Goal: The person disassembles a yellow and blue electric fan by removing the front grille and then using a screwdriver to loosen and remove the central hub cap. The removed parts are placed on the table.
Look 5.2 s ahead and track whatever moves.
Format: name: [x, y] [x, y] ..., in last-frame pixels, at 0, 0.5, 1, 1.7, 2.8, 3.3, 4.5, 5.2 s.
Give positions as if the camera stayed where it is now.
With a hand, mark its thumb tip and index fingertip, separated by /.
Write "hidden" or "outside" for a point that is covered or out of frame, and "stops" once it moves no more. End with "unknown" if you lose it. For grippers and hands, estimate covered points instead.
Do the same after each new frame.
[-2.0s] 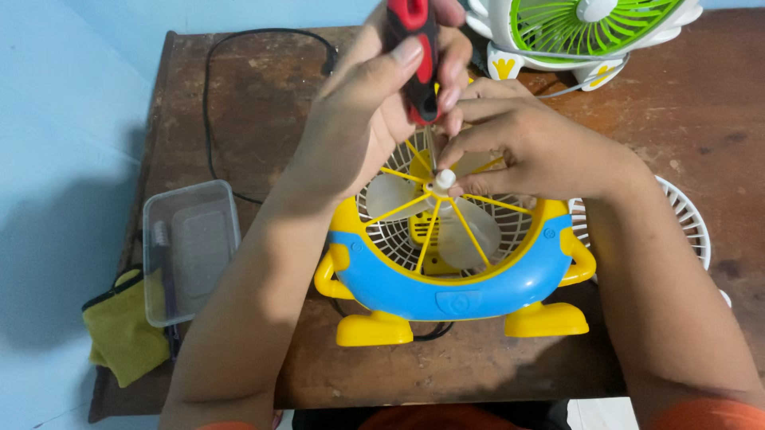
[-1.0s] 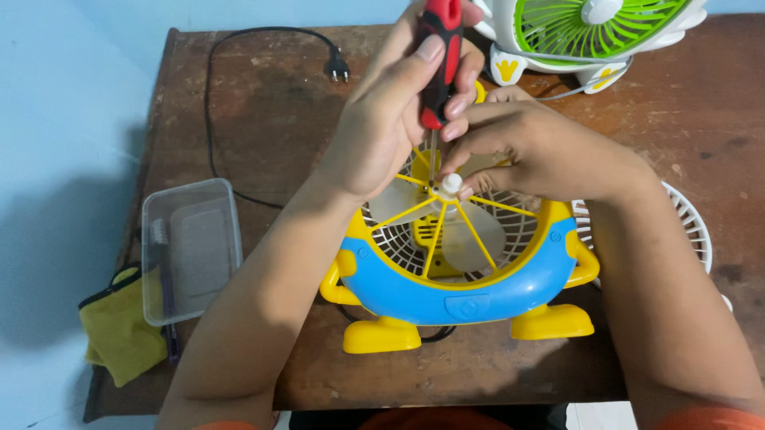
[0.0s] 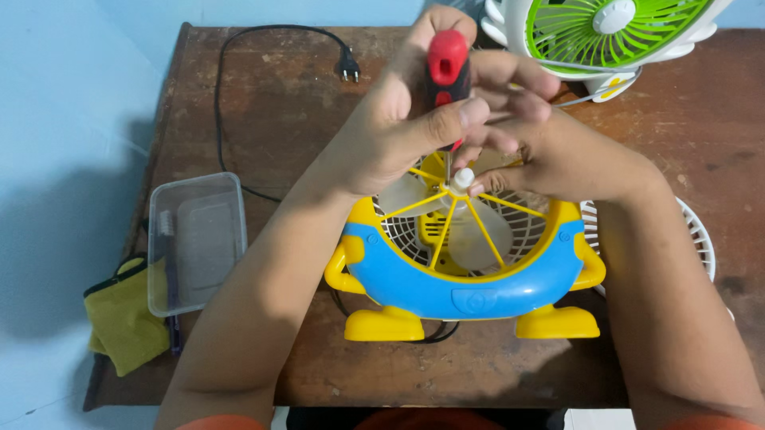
red and black screwdriver: [449, 102] [470, 91] [473, 94] [453, 83] [478, 93] [479, 92] [484, 51] [532, 54]
left hand: [480, 99]/[479, 44] [470, 65]/[502, 39] [465, 74]/[502, 51] [478, 113]/[491, 42] [467, 83]/[504, 57] [480, 86]/[506, 41] [494, 58]/outside [542, 122]/[504, 27]
right hand: [472, 194]/[457, 159] [478, 198]/[464, 162] [477, 195]/[459, 151] [478, 195]/[459, 161] [477, 189]/[466, 165] [475, 190]/[491, 160] [504, 128]/[480, 119] [502, 122]/[497, 73]

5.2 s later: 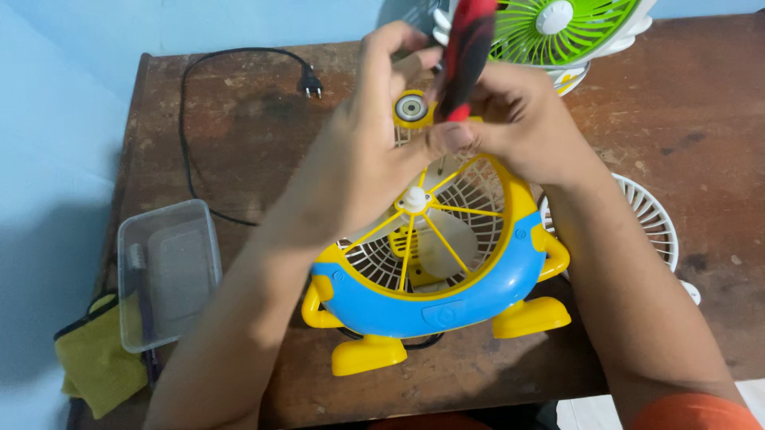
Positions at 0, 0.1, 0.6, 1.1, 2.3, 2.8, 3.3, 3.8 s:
red and black screwdriver: [461, 74] [485, 49] [475, 70] [481, 70] [482, 109] [465, 106] [457, 104] [456, 98]
left hand: [470, 137]/[427, 53] [443, 185]/[410, 108] [413, 202]/[413, 187] [421, 215]/[422, 195] [415, 212]/[427, 190] [408, 204]/[421, 181] stops
right hand: [447, 136]/[439, 91] [456, 101]/[460, 59] [480, 62]/[458, 68] [471, 80]/[481, 36] [476, 133]/[496, 50] [451, 136]/[494, 22] [454, 113]/[511, 3] [448, 108]/[486, 7]

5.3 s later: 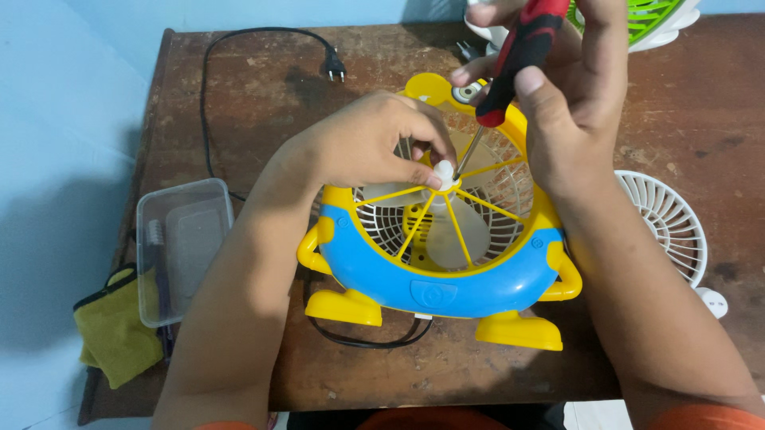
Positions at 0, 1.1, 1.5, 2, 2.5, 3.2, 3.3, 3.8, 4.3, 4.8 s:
right hand: [511, 76]/outside [508, 91]/outside [494, 93]/outside [501, 80]/outside [501, 74]/outside [500, 77]/outside [489, 78]/outside [495, 76]/outside [494, 67]/outside [519, 73]/outside

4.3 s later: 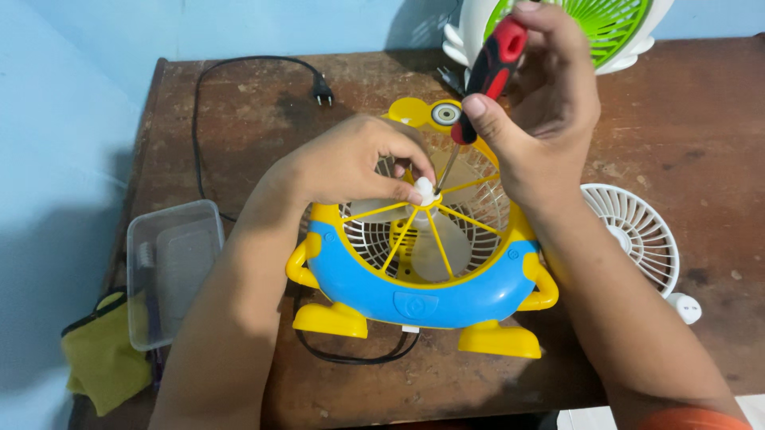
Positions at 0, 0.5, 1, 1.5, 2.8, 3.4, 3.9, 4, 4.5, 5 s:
red and black screwdriver: [480, 98] [485, 99] [490, 99] [492, 100] [512, 98] [463, 103] [400, 104] [406, 112] stops
left hand: [416, 204]/[428, 183] [416, 204]/[429, 182] [415, 203]/[428, 181] [415, 205]/[433, 181] [413, 205]/[430, 175] [450, 147]/[438, 121] [416, 143]/[400, 128] [418, 153]/[397, 140] [425, 153]/[407, 140] [427, 154]/[404, 139]
right hand: [462, 96]/[525, 9] [483, 101]/[523, 17] [488, 107]/[530, 25] [495, 96]/[540, 17] [535, 78]/[541, 35] [461, 131]/[471, 55] [437, 221]/[425, 171] [434, 232]/[420, 189] [426, 222]/[428, 195] [431, 222]/[420, 196]

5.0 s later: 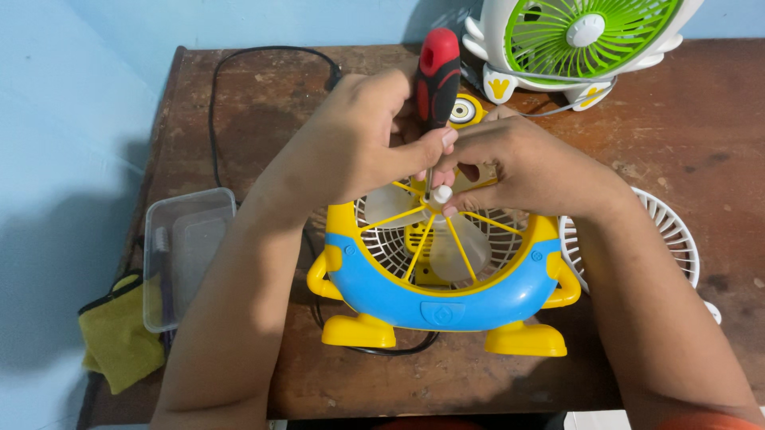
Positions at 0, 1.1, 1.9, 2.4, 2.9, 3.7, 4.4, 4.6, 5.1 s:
red and black screwdriver: [436, 100] [457, 113] [442, 91] [446, 96] [453, 100] [428, 87] [436, 89] [427, 84] [451, 83]
yellow and blue electric fan: [441, 231] [451, 223] [457, 224] stops
left hand: [451, 144]/[427, 128] [459, 121]/[472, 55] [483, 94]/[462, 32] [457, 79]/[492, 35] [472, 90]/[473, 55] [405, 37]/[445, 47] [422, 43]/[454, 47] [405, 35]/[440, 36] [426, 56]/[446, 35]
right hand: [450, 215]/[440, 188] [468, 202]/[460, 176] [466, 204]/[456, 180] [469, 203]/[456, 176] [476, 206]/[468, 177] [471, 205]/[465, 178] [471, 203]/[464, 175] [468, 202]/[462, 174] [491, 148]/[474, 122]

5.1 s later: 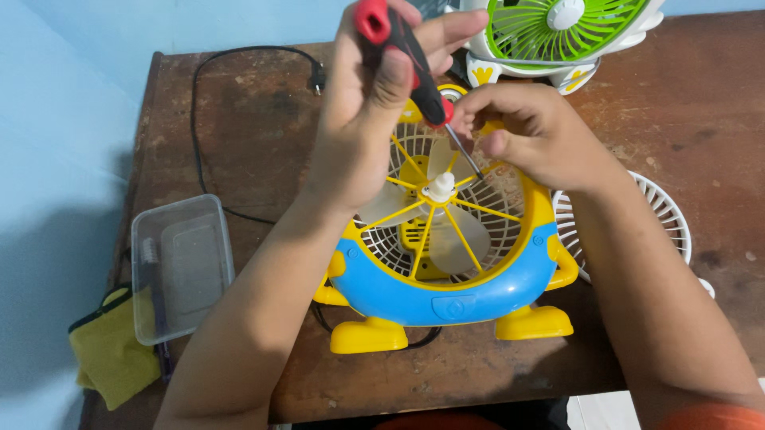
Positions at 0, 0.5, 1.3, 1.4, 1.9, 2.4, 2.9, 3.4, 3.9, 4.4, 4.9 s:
red and black screwdriver: [418, 84] [525, 43] [454, 67] [455, 67] [473, 59] [499, 58] [495, 80] [480, 93] [479, 90] [478, 92] [471, 93]
yellow and blue electric fan: [441, 221] [441, 221] [429, 220] [430, 220] [431, 219] [427, 219] [421, 219] stops
left hand: [389, 58]/[411, 36] [485, 138]/[454, 69] [433, 201]/[434, 181] [427, 202]/[432, 182] [431, 196]/[437, 180] [430, 196]/[432, 177] [422, 203]/[424, 178] [418, 203]/[423, 176] [420, 202]/[423, 177] [420, 202]/[423, 176] [421, 201]/[418, 182]
right hand: [467, 145]/[449, 120] [504, 73]/[489, 82] [449, 103]/[456, 101] [452, 101]/[456, 100] [463, 93]/[461, 87] [506, 70]/[484, 50] [491, 98]/[473, 80] [456, 134]/[459, 101] [454, 129]/[457, 93] [454, 130]/[453, 94] [460, 125]/[519, 17]

